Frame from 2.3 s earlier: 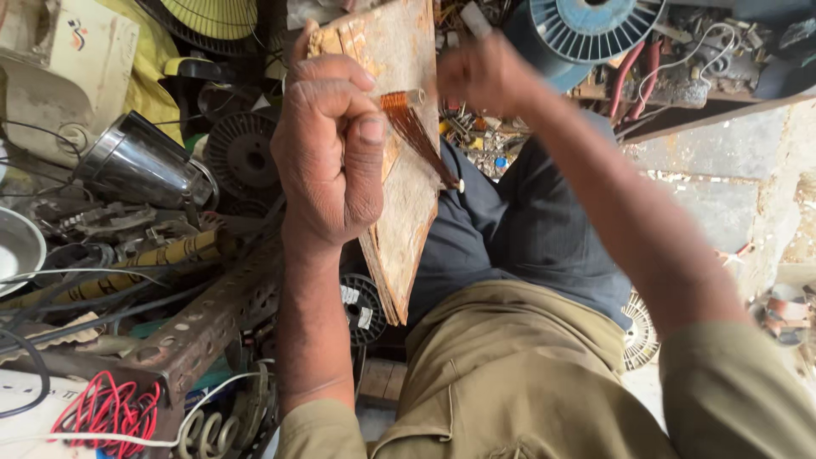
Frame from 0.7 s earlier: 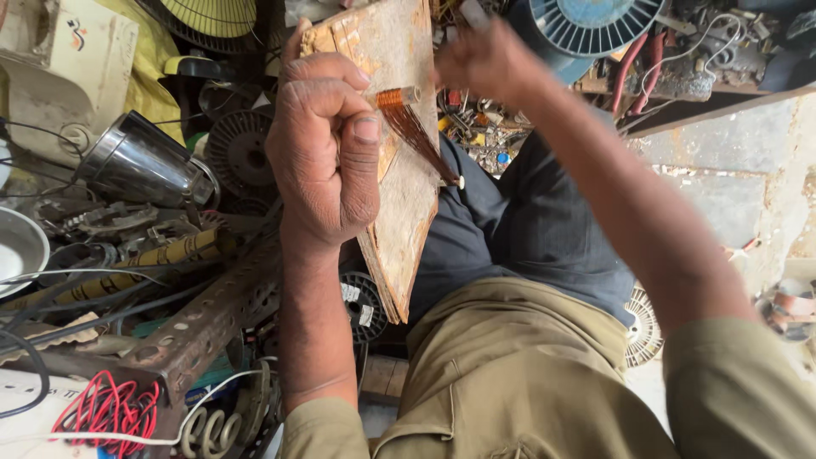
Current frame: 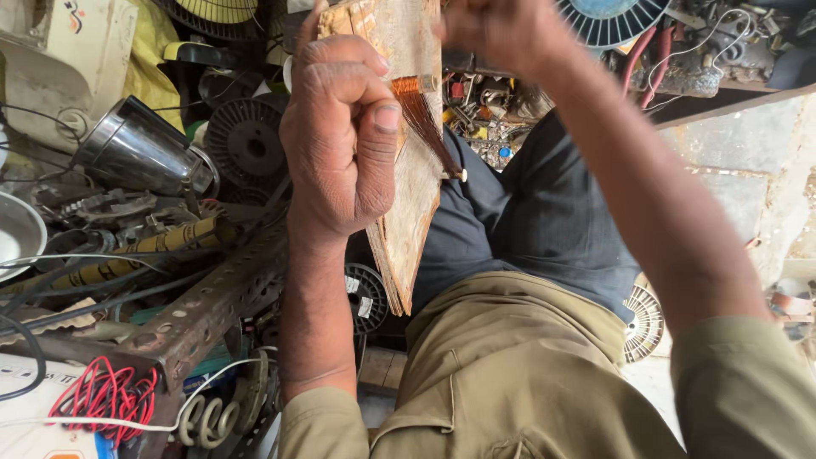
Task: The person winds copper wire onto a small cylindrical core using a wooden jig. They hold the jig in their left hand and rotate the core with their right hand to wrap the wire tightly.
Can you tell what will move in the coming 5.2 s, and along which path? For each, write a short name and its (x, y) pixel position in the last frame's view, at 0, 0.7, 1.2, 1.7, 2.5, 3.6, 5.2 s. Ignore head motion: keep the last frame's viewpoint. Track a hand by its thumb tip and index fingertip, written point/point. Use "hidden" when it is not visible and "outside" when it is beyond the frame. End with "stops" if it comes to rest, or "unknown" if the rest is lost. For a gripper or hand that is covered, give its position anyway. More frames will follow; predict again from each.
wooden winding jig with pegs: (405, 147) (410, 157) (396, 148) (410, 145) (407, 150) (396, 149) (397, 127)
copper wire coil: (422, 119) (410, 84) (415, 120) (419, 119) (419, 123) (414, 117) (409, 125)
left hand: (388, 101)/(382, 100) (393, 97)/(385, 94) (373, 97)/(363, 90) (386, 107)/(378, 100) (383, 107)/(371, 100) (364, 99)/(356, 94) (360, 121)/(343, 109)
right hand: (428, 24)/(449, 31) (444, 117)/(440, 113) (465, 194)/(463, 194) (423, 55)/(429, 59) (410, 17)/(429, 21) (475, 162)/(483, 164) (404, 3)/outside

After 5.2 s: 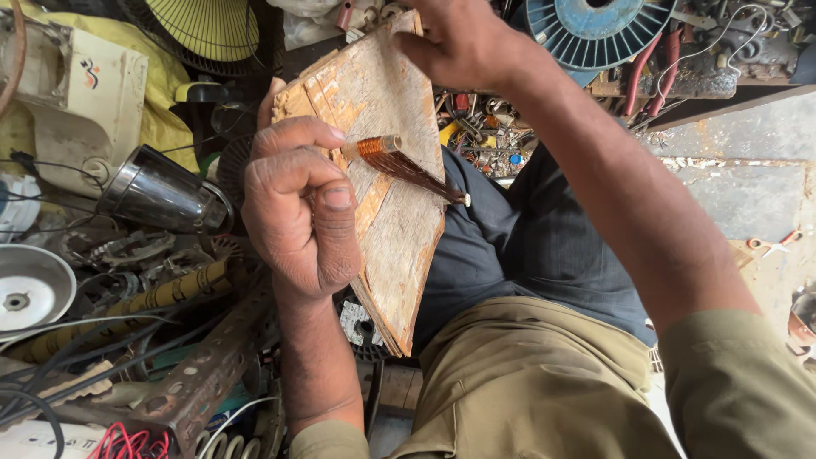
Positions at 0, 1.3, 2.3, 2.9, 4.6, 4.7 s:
wooden winding jig with pegs: (380, 185) (381, 202) (370, 205) (384, 206) (395, 202) (381, 214)
copper wire coil: (400, 167) (417, 155) (407, 154) (386, 141) (414, 152) (409, 160)
left hand: (340, 186)/(326, 170) (345, 175)/(339, 161) (333, 165)/(333, 154) (353, 161)/(349, 148) (358, 158)/(353, 146) (343, 154)/(338, 144)
right hand: (392, 39)/(374, 11) (480, 201)/(483, 193) (438, 111)/(447, 108) (458, 174)/(458, 174) (407, 60)/(412, 67) (437, 144)/(464, 143)

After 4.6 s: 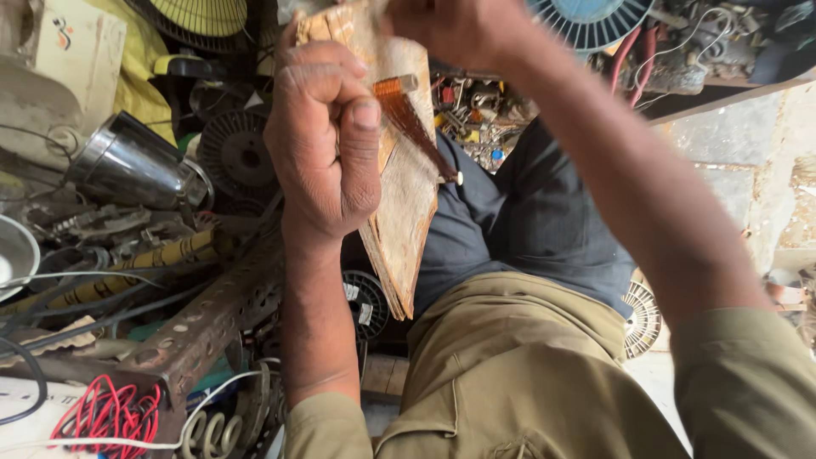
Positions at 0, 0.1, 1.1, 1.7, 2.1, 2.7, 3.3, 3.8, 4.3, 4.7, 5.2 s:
wooden winding jig with pegs: (395, 153) (380, 166) (378, 150) (379, 153) (396, 157) (383, 152) (384, 151) (377, 161) stops
copper wire coil: (408, 120) (399, 134) (398, 124) (396, 123) (421, 140) (399, 123) (403, 125) (397, 133) stops
left hand: (362, 104)/(355, 96) (346, 100)/(339, 94) (337, 105)/(326, 99) (340, 110)/(332, 104) (368, 118)/(359, 106) (347, 115)/(339, 107) (345, 114)/(337, 103) (343, 123)/(336, 114) (329, 130)/(320, 115) stops
right hand: (399, 35)/(404, 43) (423, 128)/(450, 129) (456, 215)/(456, 211) (445, 174)/(448, 167) (428, 107)/(425, 107) (461, 224)/(456, 224) (452, 225)/(451, 222) (435, 128)/(443, 135) (495, 131)/(489, 143) (512, 121)/(506, 135) (494, 122)/(492, 137)

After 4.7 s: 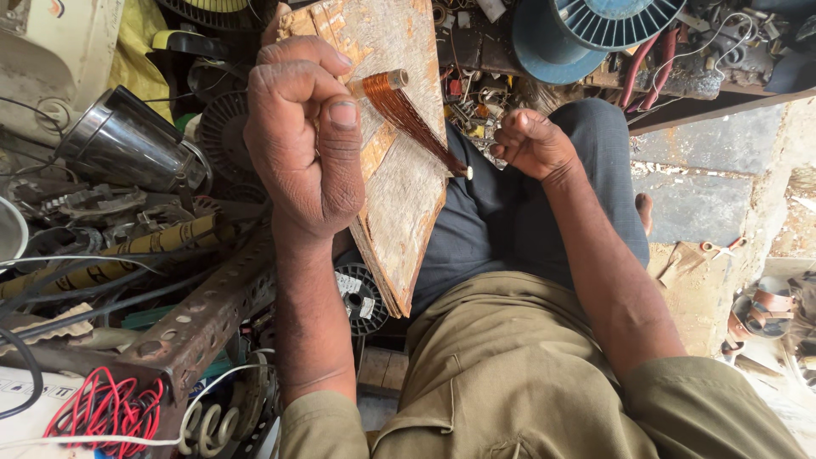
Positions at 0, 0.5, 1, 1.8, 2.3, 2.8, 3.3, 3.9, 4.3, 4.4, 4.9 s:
wooden winding jig with pegs: (393, 147) (395, 145) (406, 139) (410, 135) (404, 141) (418, 140) (432, 146) (428, 145) (418, 144) (426, 141) (406, 152)
copper wire coil: (405, 116) (406, 116) (416, 105) (416, 95) (409, 113) (419, 115) (439, 114) (426, 119) (423, 114) (434, 106) (418, 118)
left hand: (345, 107)/(334, 91) (350, 105)/(339, 89) (367, 92)/(356, 80) (376, 85)/(364, 76) (359, 88)/(349, 79) (387, 97)/(378, 88) (404, 100)/(392, 91) (401, 92)/(387, 80) (390, 91)/(379, 83) (400, 91)/(390, 85) (379, 98)/(374, 91)
right hand: (526, 115)/(518, 129) (507, 115)/(503, 129) (457, 215)/(460, 208) (463, 191)/(459, 187) (458, 187)/(460, 184) (437, 84)/(447, 92) (459, 108)/(457, 107) (464, 183)/(466, 178) (463, 224)/(465, 222) (462, 220)/(470, 217) (459, 170)/(465, 171)

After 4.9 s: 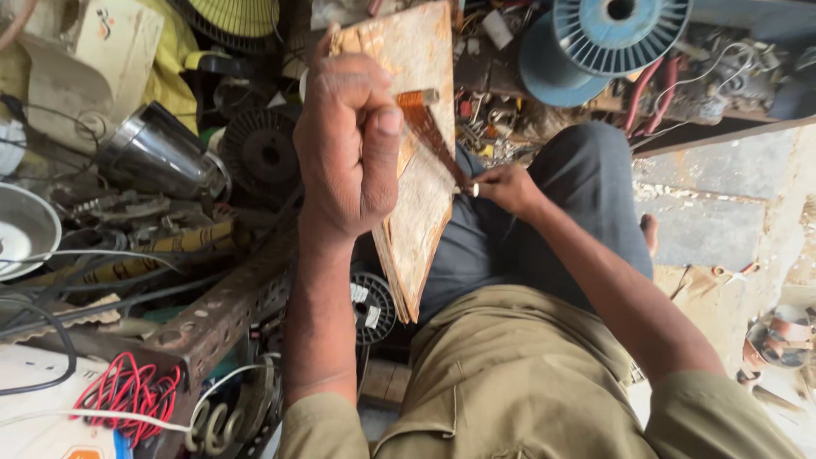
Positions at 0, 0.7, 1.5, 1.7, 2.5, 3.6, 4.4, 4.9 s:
wooden winding jig with pegs: (413, 159) (419, 153) (427, 156) (427, 148) (430, 156) (446, 158) (439, 162) (428, 161)
copper wire coil: (427, 131) (428, 128) (429, 135) (432, 131) (437, 131) (449, 129) stops
left hand: (390, 109)/(385, 103) (397, 111)/(390, 105) (402, 116)/(392, 106) (401, 111)/(390, 99) (406, 104)/(398, 97) (430, 108)/(422, 107) (425, 112)/(416, 104) (419, 104)/(411, 96)
right hand: (467, 184)/(473, 184) (463, 162)/(468, 163) (465, 162)/(467, 159) (463, 222)/(461, 218) (460, 229)/(460, 225) (453, 82)/(456, 78) (458, 48)/(465, 46) (479, 177)/(484, 179)

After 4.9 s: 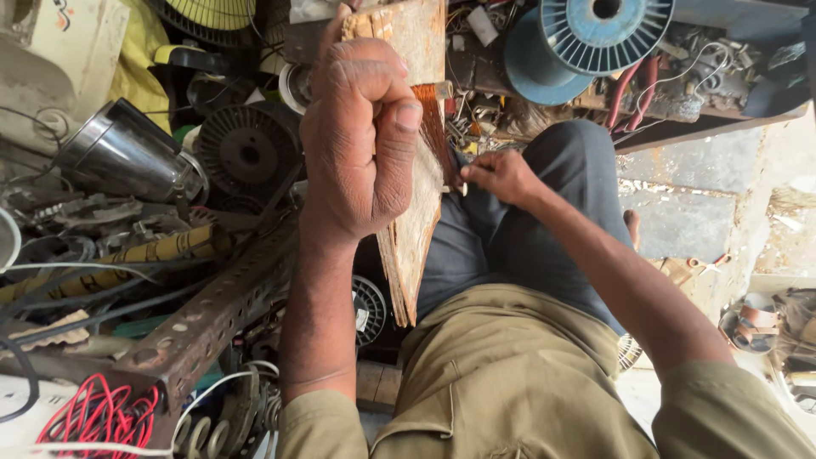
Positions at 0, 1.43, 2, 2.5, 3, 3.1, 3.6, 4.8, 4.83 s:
wooden winding jig with pegs: (416, 162) (430, 163) (418, 150) (406, 158) (434, 158) (426, 162) (431, 150) (422, 163) (420, 162)
copper wire coil: (433, 126) (440, 131) (427, 118) (416, 132) (436, 128) (427, 131) (435, 118) (423, 131) (421, 130)
left hand: (405, 102)/(396, 94) (422, 99)/(412, 95) (398, 100)/(388, 89) (382, 108)/(374, 102) (416, 110)/(407, 105) (411, 111)/(402, 107) (404, 115)/(397, 107) (405, 110)/(394, 100) (401, 111)/(391, 99)
right hand: (464, 176)/(470, 177) (455, 60)/(453, 59) (463, 215)/(456, 214) (455, 191)/(455, 189) (439, 30)/(437, 32) (437, 84)/(441, 85) (460, 204)/(462, 203) (434, 114)/(450, 118) (436, 135)/(453, 135)

